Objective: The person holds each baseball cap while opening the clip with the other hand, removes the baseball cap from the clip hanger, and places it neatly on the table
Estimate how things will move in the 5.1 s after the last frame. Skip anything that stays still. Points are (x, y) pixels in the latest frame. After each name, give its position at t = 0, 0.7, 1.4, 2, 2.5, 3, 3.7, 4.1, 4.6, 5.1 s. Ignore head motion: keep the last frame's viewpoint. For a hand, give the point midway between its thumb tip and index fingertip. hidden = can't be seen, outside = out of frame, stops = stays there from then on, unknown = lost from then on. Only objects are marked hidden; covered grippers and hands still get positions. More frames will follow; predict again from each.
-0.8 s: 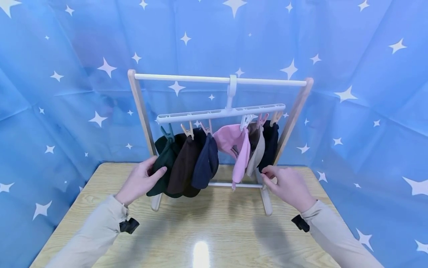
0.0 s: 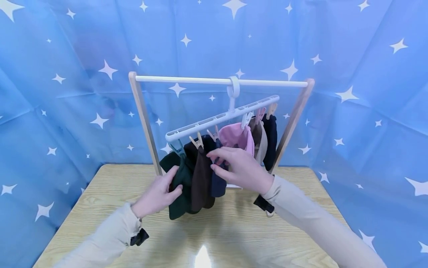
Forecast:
dark green baseball cap: (179, 185) (188, 197) (189, 198) (171, 193) (173, 193) (176, 200) (171, 212) (170, 214) (170, 217) (166, 214)
left hand: (189, 181) (198, 188) (198, 189) (181, 187) (180, 186) (179, 190) (171, 199) (166, 201) (166, 203) (157, 197)
right hand: (215, 162) (190, 157) (188, 158) (176, 150) (177, 148) (178, 149) (182, 150) (187, 147) (194, 123) (210, 109)

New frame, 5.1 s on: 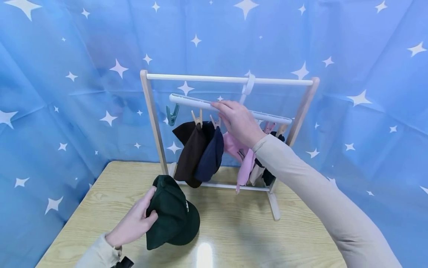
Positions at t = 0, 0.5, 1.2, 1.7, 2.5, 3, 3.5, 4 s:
dark green baseball cap: (172, 214) (167, 213) (167, 220) (172, 228) stops
left hand: (163, 197) (153, 203) (138, 211) (141, 200) (171, 175) (187, 153) (199, 154) (204, 158)
right hand: (219, 110) (220, 108) (215, 110) (216, 112) (210, 113) (208, 114) (209, 115) (207, 124)

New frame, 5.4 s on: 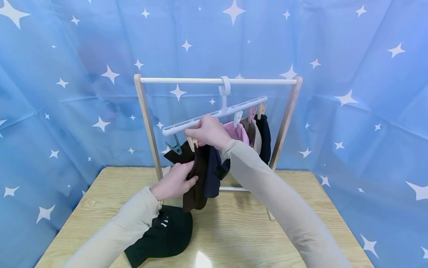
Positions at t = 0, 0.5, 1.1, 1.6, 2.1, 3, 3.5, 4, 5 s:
brown baseball cap: (195, 179) (195, 181) (194, 190) (189, 199) (177, 211) (162, 227) (162, 226) (162, 225) (162, 231)
left hand: (204, 176) (203, 180) (199, 186) (190, 192) (174, 203) (151, 216) (144, 214) (144, 212) (148, 183)
right hand: (197, 137) (200, 134) (196, 135) (194, 134) (196, 137) (192, 122) (209, 111) (218, 108) (214, 113)

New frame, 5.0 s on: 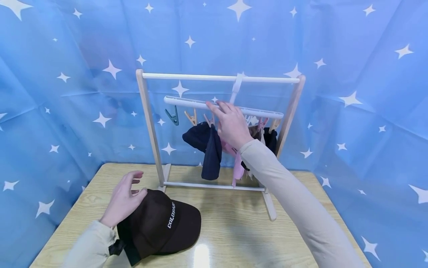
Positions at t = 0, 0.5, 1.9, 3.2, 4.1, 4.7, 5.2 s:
navy baseball cap: (208, 149) (208, 149) (200, 156) (202, 164) (207, 177) (195, 192) (187, 210)
left hand: (149, 181) (183, 168) (209, 145) (214, 154) (212, 160) (196, 174) (183, 190)
right hand: (218, 111) (218, 113) (217, 118) (211, 127) (210, 123) (209, 126) (212, 129)

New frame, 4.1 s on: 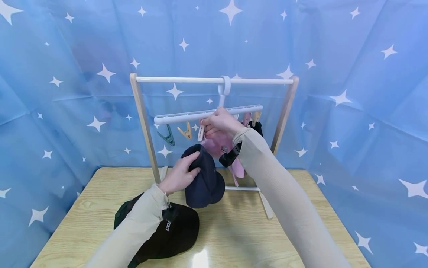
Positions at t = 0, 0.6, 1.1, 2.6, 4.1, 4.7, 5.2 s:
navy baseball cap: (203, 177) (191, 193) (184, 211) (172, 226) (182, 230) stops
left hand: (208, 161) (192, 175) (179, 191) (151, 217) (147, 202) (180, 181) (206, 168)
right hand: (205, 124) (204, 128) (207, 130) (210, 129) (255, 124) (265, 115) (267, 113)

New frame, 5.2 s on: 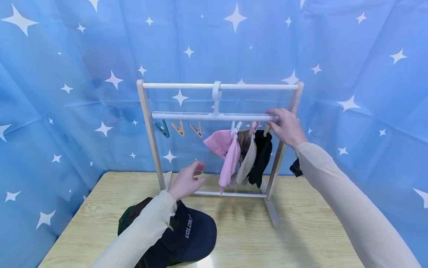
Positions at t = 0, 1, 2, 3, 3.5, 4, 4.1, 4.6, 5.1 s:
pink baseball cap: (226, 152) (232, 160) (238, 173) (231, 176) (230, 179) (230, 193) (229, 193) (215, 203) (210, 206)
white clip hanger: (215, 116) (215, 117) (222, 119) (229, 117) (230, 117) (232, 118) (232, 118) (228, 116) (227, 116)
left hand: (211, 173) (242, 151) (245, 157) (242, 160) (242, 160) (240, 172) (239, 173) (223, 183) (213, 187)
right hand: (272, 117) (272, 118) (270, 122) (249, 131) (247, 130) (249, 129) (249, 130) (253, 130) (257, 131)

